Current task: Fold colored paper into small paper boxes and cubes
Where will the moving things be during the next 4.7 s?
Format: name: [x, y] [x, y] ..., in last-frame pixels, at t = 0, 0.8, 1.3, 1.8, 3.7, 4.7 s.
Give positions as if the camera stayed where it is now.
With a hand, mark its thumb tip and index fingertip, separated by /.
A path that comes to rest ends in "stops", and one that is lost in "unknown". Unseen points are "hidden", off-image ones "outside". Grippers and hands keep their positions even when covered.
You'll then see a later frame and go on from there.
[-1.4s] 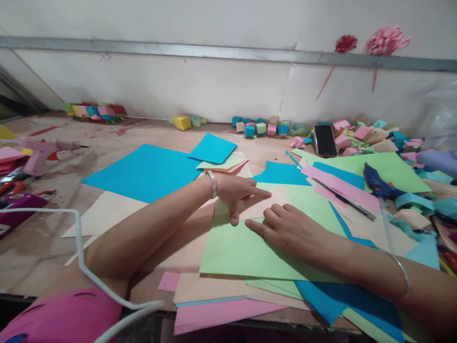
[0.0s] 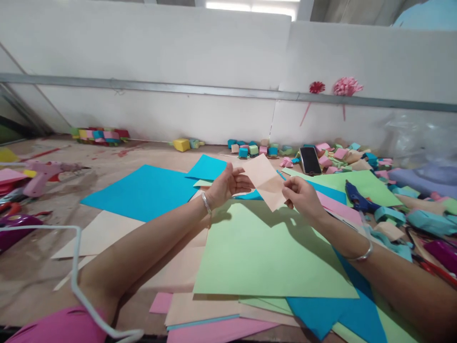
small peach paper square: [266, 182] [263, 193] [258, 187] [266, 209] [259, 222] [256, 222]
left hand: [237, 163]/[252, 172] [256, 183]/[253, 172] [236, 176]/[237, 170] [248, 231]/[255, 214] [244, 243]/[253, 241] [245, 238]/[249, 238]
right hand: [283, 187]/[286, 188] [276, 197]/[280, 197] [278, 209]/[265, 202] [273, 227]/[270, 229] [366, 253]/[360, 255] [269, 261]/[262, 261]

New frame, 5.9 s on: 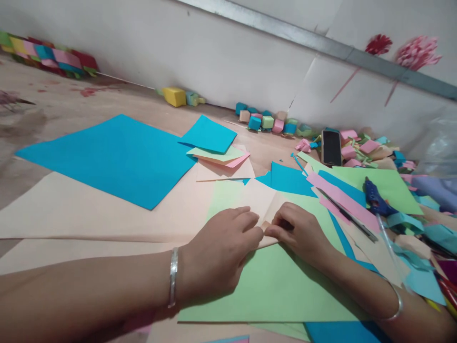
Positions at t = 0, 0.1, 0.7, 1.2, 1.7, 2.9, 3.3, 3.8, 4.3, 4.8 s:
left hand: [249, 248]/[253, 252] [247, 249]/[250, 256] [243, 265]/[243, 276] [256, 268]/[252, 259] [260, 263]/[262, 263] [258, 255]/[271, 249] [253, 249]/[260, 247] [256, 262]/[265, 252] [247, 270]/[269, 256] [257, 273]/[268, 271]
right hand: [268, 227]/[282, 232] [269, 226]/[282, 231] [268, 226]/[282, 231] [268, 226]/[282, 231] [265, 230]/[281, 231] [298, 203]/[288, 193] [297, 220]/[281, 218] [292, 244]/[286, 248] [293, 244]/[285, 246] [293, 243]/[286, 244]

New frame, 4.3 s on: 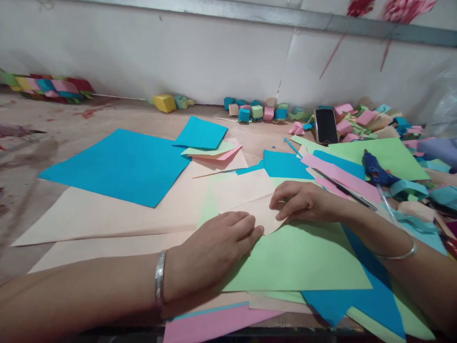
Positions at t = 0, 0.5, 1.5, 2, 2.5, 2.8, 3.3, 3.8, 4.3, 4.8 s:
small peach paper square: [253, 202] [254, 201] [252, 202] [250, 201] [246, 202] stops
left hand: [243, 250]/[263, 236] [250, 250]/[262, 249] [251, 276]/[264, 244] [256, 313]/[261, 234] [256, 315]/[261, 233] [262, 318]/[262, 236] [261, 313]/[267, 234] [260, 312]/[269, 235] [267, 306]/[267, 232] [266, 298]/[268, 228]
right hand: [284, 222]/[278, 225] [285, 222]/[278, 223] [287, 223]/[277, 224] [282, 213]/[280, 216] [268, 203]/[273, 206] [272, 197]/[271, 204] [268, 197]/[268, 204] [266, 197]/[267, 204] [263, 197]/[265, 206] [264, 198]/[265, 207]

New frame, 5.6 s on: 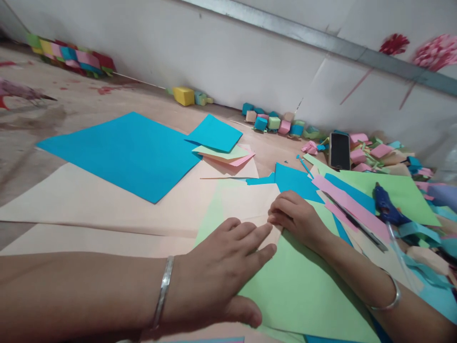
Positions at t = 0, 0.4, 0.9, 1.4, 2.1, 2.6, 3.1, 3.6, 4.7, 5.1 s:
small peach paper square: [252, 215] [254, 213] [259, 214] [259, 213] [258, 213] [259, 211] [259, 212] [259, 212] [271, 213] [268, 219]
left hand: [271, 337]/[279, 251] [266, 332]/[277, 250] [263, 334]/[278, 251] [269, 335]/[279, 250] [269, 335]/[277, 250] [264, 331]/[277, 251] [263, 330]/[277, 247] [264, 330]/[275, 243] [254, 234]/[263, 237] [254, 232]/[247, 233]
right hand: [270, 213]/[273, 218] [282, 210]/[274, 211] [298, 252]/[278, 228] [300, 240]/[286, 218] [304, 240]/[284, 216] [301, 241]/[282, 216] [307, 243]/[286, 217] [295, 283]/[273, 250] [297, 225]/[283, 207] [295, 239]/[281, 237]

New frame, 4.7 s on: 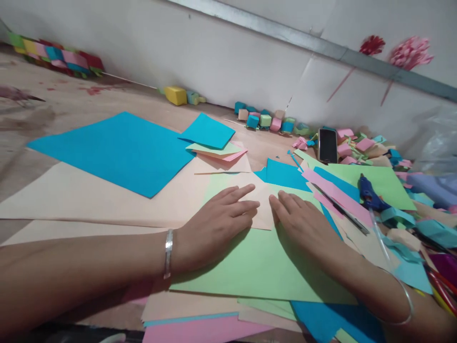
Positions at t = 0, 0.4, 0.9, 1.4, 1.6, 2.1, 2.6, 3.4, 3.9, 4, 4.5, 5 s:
left hand: [246, 222]/[254, 225] [245, 220]/[239, 222] [244, 225]/[242, 232] [244, 223]/[235, 230] [245, 221]/[234, 228] [243, 221]/[236, 224] [247, 219]/[248, 222] [250, 223]/[251, 222] [248, 224]/[253, 221] [248, 223]/[252, 222] [252, 224]/[247, 225] [245, 223]/[250, 229]
right hand: [287, 214]/[274, 199] [284, 226]/[272, 226] [272, 222]/[277, 233] [270, 217]/[278, 227] [270, 217]/[277, 226] [268, 217]/[277, 226] [270, 217]/[276, 224] [296, 238]/[292, 250] [282, 246]/[275, 250] [291, 248]/[286, 257] [293, 249]/[288, 261] [309, 213]/[298, 208]

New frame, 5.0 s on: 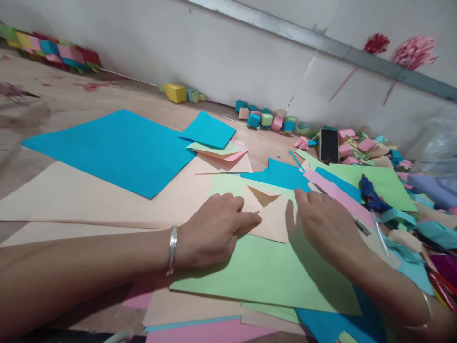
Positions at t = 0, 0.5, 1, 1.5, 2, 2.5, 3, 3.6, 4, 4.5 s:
small peach paper square: [266, 211] [269, 208] [256, 208] stops
left hand: [248, 225]/[253, 230] [241, 217]/[250, 214] [244, 215]/[242, 219] [247, 224]/[246, 227] [250, 225]/[247, 231] [254, 227]/[244, 231] [253, 229]/[250, 227] [253, 229]/[251, 229] [253, 230]/[257, 224] [253, 230]/[257, 224]
right hand: [312, 214]/[300, 209] [305, 209]/[289, 194] [279, 220]/[274, 229] [269, 214]/[268, 210] [268, 215]/[263, 220] [268, 221]/[258, 213] [267, 219]/[259, 214] [289, 236]/[269, 220] [293, 234]/[275, 219] [299, 234]/[286, 229]

